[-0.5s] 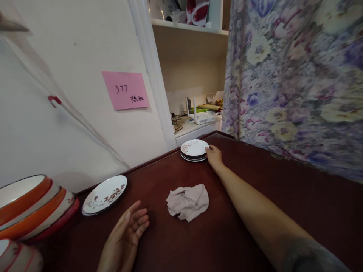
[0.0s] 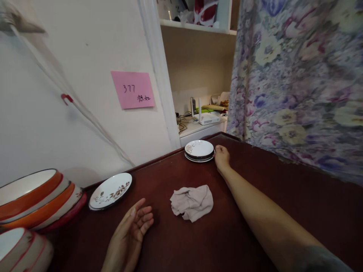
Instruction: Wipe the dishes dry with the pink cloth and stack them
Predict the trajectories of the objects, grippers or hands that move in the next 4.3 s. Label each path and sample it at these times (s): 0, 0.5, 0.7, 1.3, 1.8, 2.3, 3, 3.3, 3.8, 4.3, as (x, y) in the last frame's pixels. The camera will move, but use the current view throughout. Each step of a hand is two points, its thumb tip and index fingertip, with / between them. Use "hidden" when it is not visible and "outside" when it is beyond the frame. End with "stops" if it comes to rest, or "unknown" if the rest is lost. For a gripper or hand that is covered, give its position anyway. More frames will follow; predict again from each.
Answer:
pink cloth: (192, 202) (192, 202) (192, 202) (192, 202) (192, 202) (192, 202) (173, 185) (138, 200) (137, 207) (136, 215)
small white plate with brown flowers: (111, 190) (111, 190) (111, 190) (110, 196) (109, 196) (124, 212) (136, 208) (133, 212) (137, 210) (135, 213)
left hand: (139, 209)/(143, 200) (132, 211)/(140, 205) (118, 215)/(130, 218) (113, 220)/(128, 223) (113, 220)/(128, 219) (105, 220)/(125, 202) (118, 213)/(130, 200) (118, 213)/(131, 199) (120, 213)/(133, 201) (117, 214)/(134, 199)
right hand: (218, 146)/(217, 145) (181, 151)/(179, 152) (152, 177)/(149, 176) (133, 195)/(123, 196) (132, 190)/(122, 192) (151, 206)/(137, 209) (179, 189)/(171, 186) (147, 193)/(142, 184) unknown

